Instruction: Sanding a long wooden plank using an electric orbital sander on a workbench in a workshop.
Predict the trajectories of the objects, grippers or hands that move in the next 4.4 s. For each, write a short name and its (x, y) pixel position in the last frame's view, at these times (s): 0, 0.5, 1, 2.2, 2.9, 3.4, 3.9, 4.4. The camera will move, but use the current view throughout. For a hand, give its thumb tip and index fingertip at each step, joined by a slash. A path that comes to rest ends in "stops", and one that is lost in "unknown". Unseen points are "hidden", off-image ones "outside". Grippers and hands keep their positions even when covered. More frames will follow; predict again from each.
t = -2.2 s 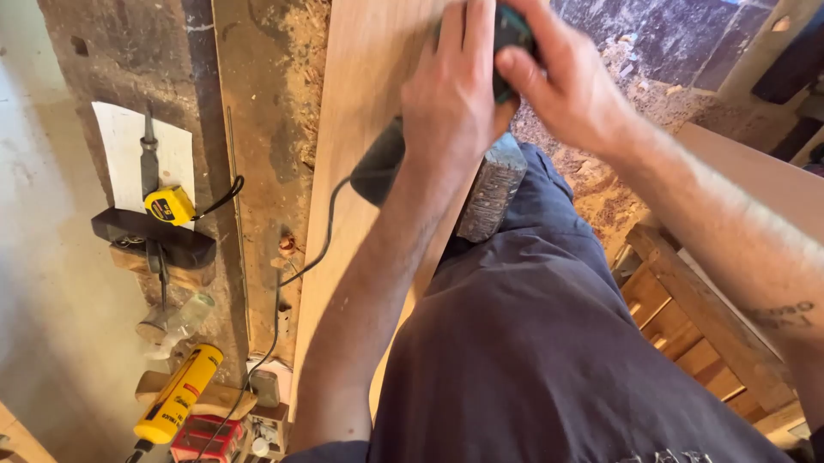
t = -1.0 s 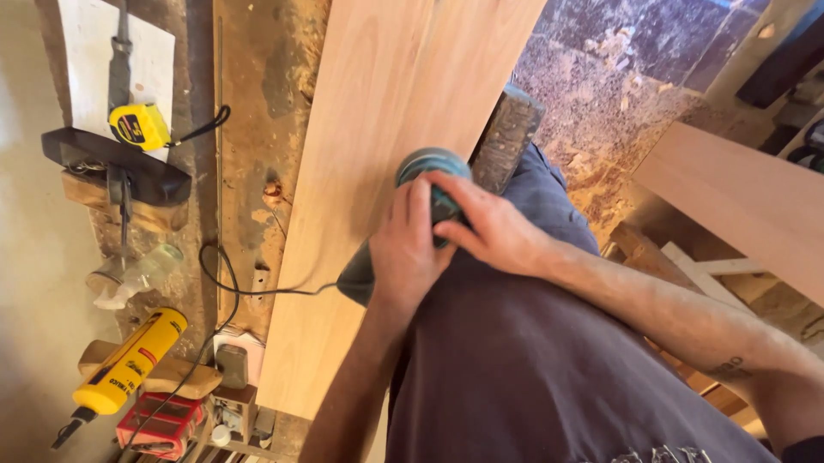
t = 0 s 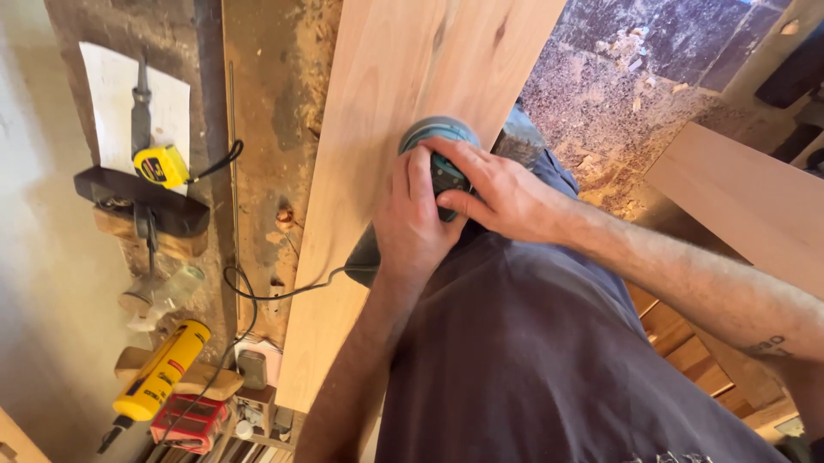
teal electric orbital sander: (440, 174) (494, 24) (491, 27) (403, 284) (475, 117) outside (499, 115) (419, 281)
left hand: (463, 187)/(428, 145) (513, 66)/outside (514, 46)/outside (434, 283)/(390, 256) (498, 156)/(458, 84) (551, 14)/outside (518, 146)/(489, 75) (435, 301)/(410, 258)
right hand: (439, 202)/(426, 139) (497, 32)/outside (499, 7)/(516, 18) (401, 308)/(383, 263) (474, 139)/(461, 75) outside (504, 145)/(497, 82) (414, 308)/(408, 258)

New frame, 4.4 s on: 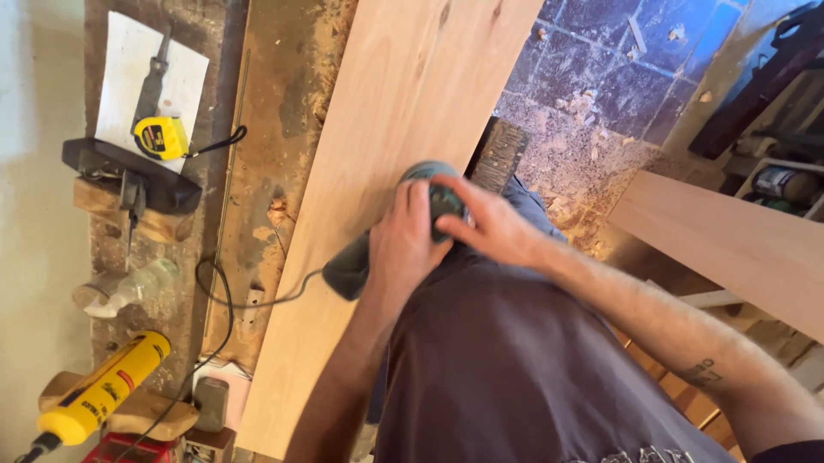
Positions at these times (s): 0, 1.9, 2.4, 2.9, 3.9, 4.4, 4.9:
teal electric orbital sander: (435, 206) hidden (479, 51) (395, 199) (439, 6) outside outside

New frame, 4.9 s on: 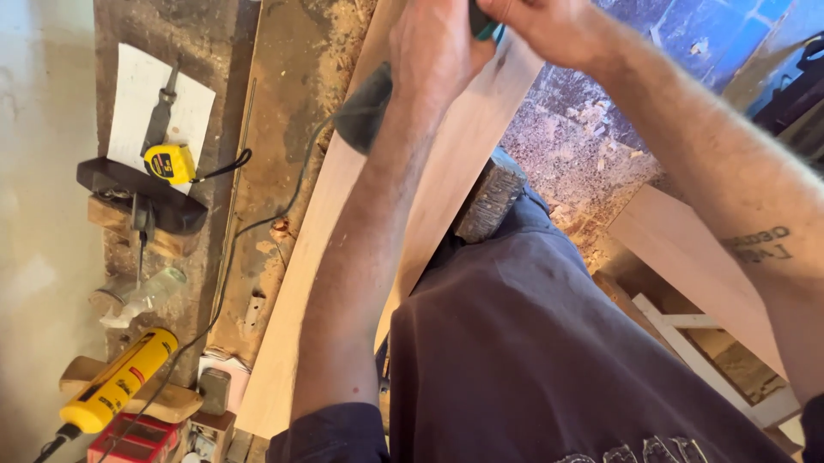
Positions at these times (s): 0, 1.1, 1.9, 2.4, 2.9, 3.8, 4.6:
teal electric orbital sander: (476, 18) (343, 275) (412, 80) outside outside (292, 246) (285, 205)
left hand: (486, 40)/outside (378, 284)/(331, 244) (444, 119)/(392, 51) outside outside (327, 255)/(278, 229) (318, 219)/(273, 192)
right hand: (490, 0)/(491, 10) (337, 293)/(325, 255) (396, 85)/(383, 38) unknown

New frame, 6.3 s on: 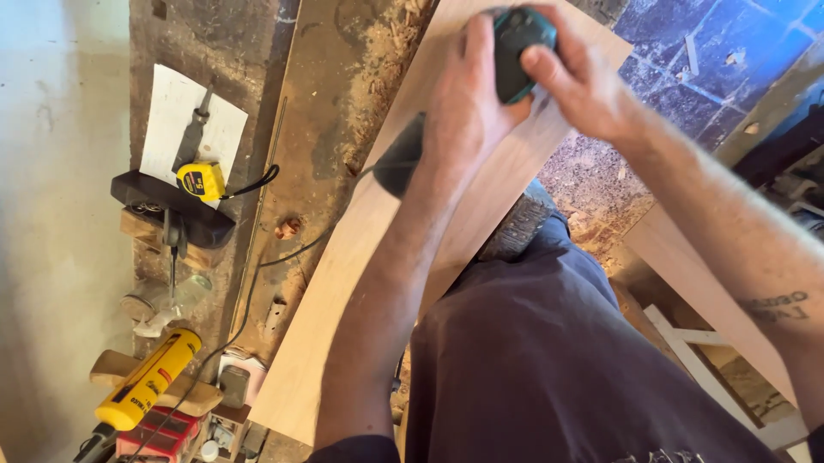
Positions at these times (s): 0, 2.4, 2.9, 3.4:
teal electric orbital sander: (515, 54) hidden (490, 9) (414, 119)

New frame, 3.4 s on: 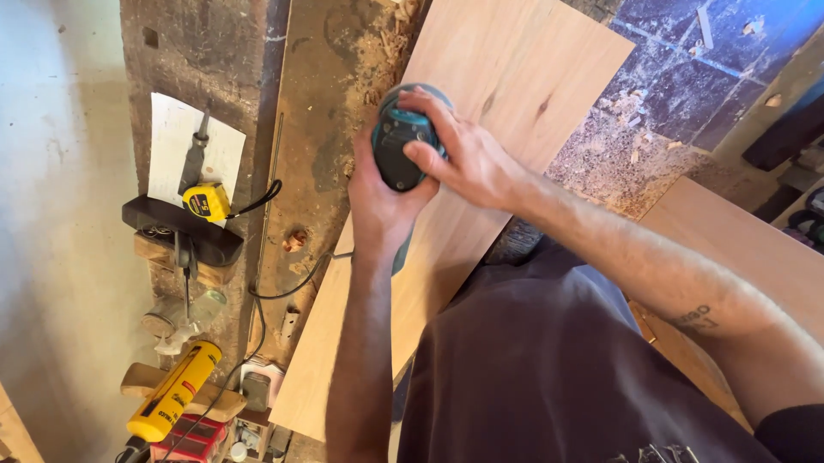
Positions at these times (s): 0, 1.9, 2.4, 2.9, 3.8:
teal electric orbital sander: (404, 144) hidden (531, 172) (458, 258) (468, 232)
left hand: (445, 169)/(389, 120) (406, 297)/(373, 270) (408, 296)/(376, 269) stops

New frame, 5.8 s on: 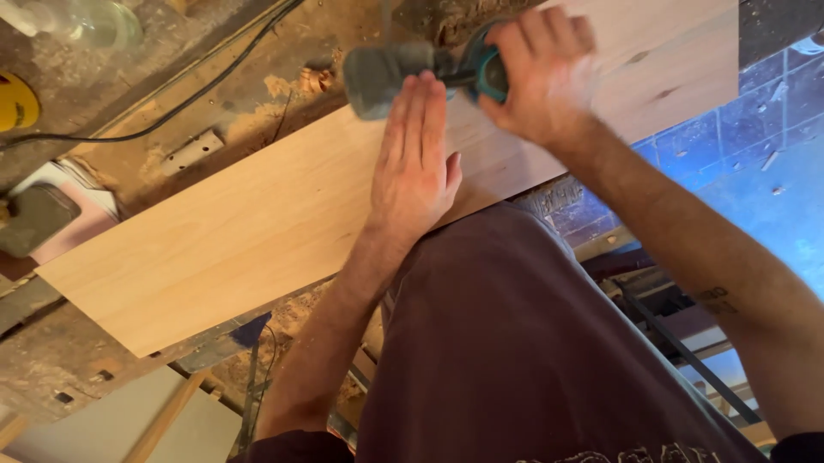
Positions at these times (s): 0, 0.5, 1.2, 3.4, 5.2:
teal electric orbital sander: (474, 71) (398, 129) (461, 68) outside outside
left hand: (451, 149)/(438, 91) (425, 171)/(382, 93) (457, 106)/(428, 61) (642, 41)/outside (645, 28)/outside
right hand: (476, 75)/(499, 41) (408, 105)/(398, 79) (463, 32)/(459, 25) unknown

